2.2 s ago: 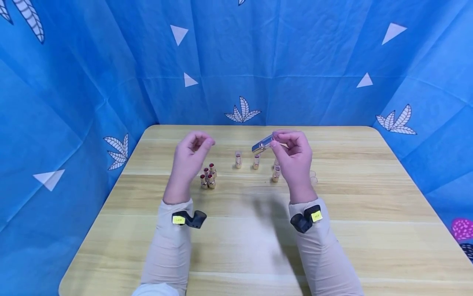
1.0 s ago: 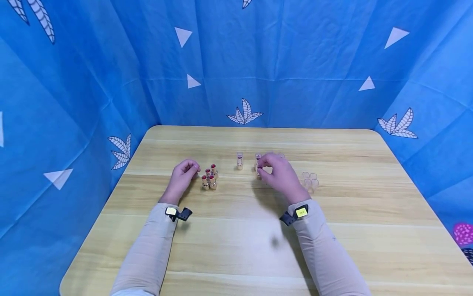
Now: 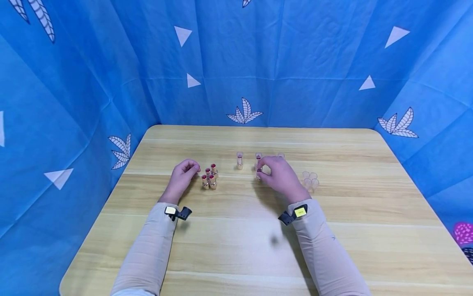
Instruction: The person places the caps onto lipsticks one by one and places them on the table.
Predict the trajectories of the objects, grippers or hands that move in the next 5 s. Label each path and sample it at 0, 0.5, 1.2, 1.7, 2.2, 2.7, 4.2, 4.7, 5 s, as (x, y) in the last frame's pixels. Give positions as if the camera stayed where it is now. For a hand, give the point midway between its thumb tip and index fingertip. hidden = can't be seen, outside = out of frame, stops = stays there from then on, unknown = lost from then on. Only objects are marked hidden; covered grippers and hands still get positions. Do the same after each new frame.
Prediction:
gold lipstick with red tip: (205, 182) (205, 182) (205, 182) (205, 182) (205, 182) (205, 182) (199, 181) (183, 161) (176, 151)
clear plastic lipstick cap: hidden hidden hidden hidden hidden (317, 183) (324, 186) (358, 170) (363, 159)
left hand: (195, 166) (195, 166) (196, 167) (200, 170) (199, 171) (199, 180) (195, 183) (181, 162) (174, 151)
right hand: (255, 171) (257, 172) (276, 164) (277, 170) (279, 168) (325, 167) (324, 182) (360, 169) (366, 158)

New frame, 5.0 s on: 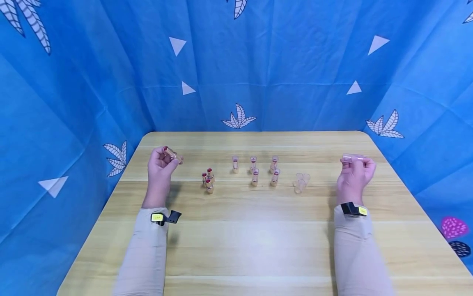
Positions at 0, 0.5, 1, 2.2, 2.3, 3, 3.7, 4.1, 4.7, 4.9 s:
gold lipstick with red tip: (173, 155) (198, 148) (230, 151) (243, 158) (243, 157) (243, 157) (241, 156) (236, 169) (235, 175) (235, 176)
clear plastic lipstick cap: (353, 159) (340, 142) (302, 137) (262, 147) (261, 148) (253, 150) (247, 152) (237, 164) (234, 171) (235, 172)
left hand: (171, 156) (195, 151) (224, 155) (237, 158) (237, 158) (239, 157) (224, 148) (206, 144) stops
right hand: (356, 157) (340, 140) (305, 137) (265, 145) (265, 145) (257, 148) (251, 149) (233, 162) (231, 170) (231, 171)

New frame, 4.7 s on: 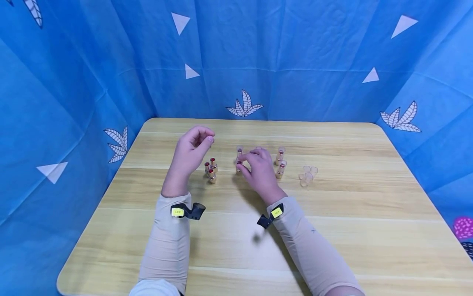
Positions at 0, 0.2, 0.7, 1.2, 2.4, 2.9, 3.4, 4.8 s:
gold lipstick with red tip: (208, 169) (208, 169) (208, 169) (208, 169) (208, 169) (208, 169) (206, 169) (194, 144)
clear plastic lipstick cap: hidden hidden hidden (313, 173) (313, 173) (313, 173) (314, 173) (340, 153)
left hand: (209, 136) (209, 136) (209, 136) (210, 137) (201, 171) (203, 172) (204, 173) (190, 148)
right hand: (235, 162) (235, 163) (236, 164) (236, 165) (311, 169) (309, 171) (308, 171) (340, 151)

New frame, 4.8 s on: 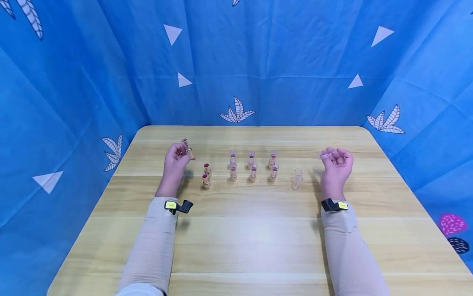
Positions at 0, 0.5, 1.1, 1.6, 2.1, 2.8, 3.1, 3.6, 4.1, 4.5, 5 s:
gold lipstick with red tip: (188, 149) (197, 139) (233, 144) (244, 151) (246, 150) (247, 149) (248, 149) (250, 148) (277, 158) (280, 181) (274, 185)
clear plastic lipstick cap: (330, 155) (315, 134) (283, 134) (268, 137) (257, 143) (254, 143) (254, 143) (255, 141) (283, 153) (283, 177) (276, 181)
left hand: (184, 153) (192, 144) (224, 148) (235, 154) (237, 154) (239, 151) (239, 152) (241, 150) (200, 151) (192, 169) (191, 173)
right hand: (329, 153) (317, 133) (287, 132) (272, 137) (260, 141) (257, 143) (256, 143) (257, 141) (285, 152) (280, 176) (273, 181)

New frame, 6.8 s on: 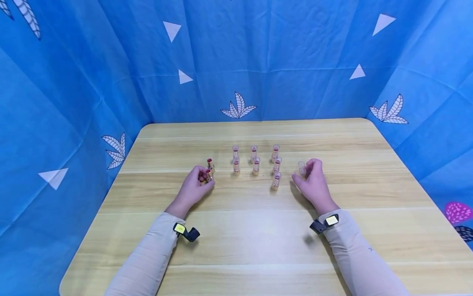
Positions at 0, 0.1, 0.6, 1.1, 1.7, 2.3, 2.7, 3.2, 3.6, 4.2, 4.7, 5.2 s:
gold lipstick with red tip: (209, 176) (209, 176) (208, 176) (203, 167) (216, 146) (225, 144) (224, 144) stops
clear plastic lipstick cap: (302, 168) (302, 168) (303, 170) (313, 161) (305, 144) (286, 226) (273, 287) (273, 287) (273, 287) (273, 287) (273, 285) (263, 212)
left hand: (208, 178) (207, 178) (207, 179) (203, 168) (214, 147) stops
right hand: (297, 171) (298, 172) (300, 172) (311, 157) (303, 134) (305, 131) (311, 130) (319, 128) (297, 147) (264, 265) (268, 284) (265, 208)

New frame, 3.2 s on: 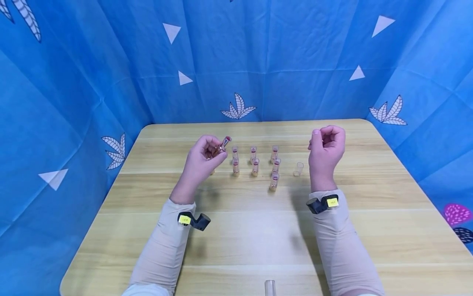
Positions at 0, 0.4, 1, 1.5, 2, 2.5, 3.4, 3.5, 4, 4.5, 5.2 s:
gold lipstick with red tip: (223, 146) (222, 146) (220, 145) (220, 145) (220, 146) (219, 148) (230, 149) (230, 150) (235, 153) stops
clear plastic lipstick cap: (271, 288) (271, 288) (271, 288) (271, 286) (261, 213) (259, 168) (266, 141) (263, 144) (250, 150) (248, 151) (245, 149)
left hand: (219, 149) (218, 149) (217, 149) (216, 150) (217, 149) (215, 151) (226, 150) (227, 151) (232, 153) stops
right hand: (318, 129) (296, 148) (263, 266) (266, 285) (264, 209) (265, 170) (272, 143) (271, 145) (261, 150) (257, 153) (252, 150)

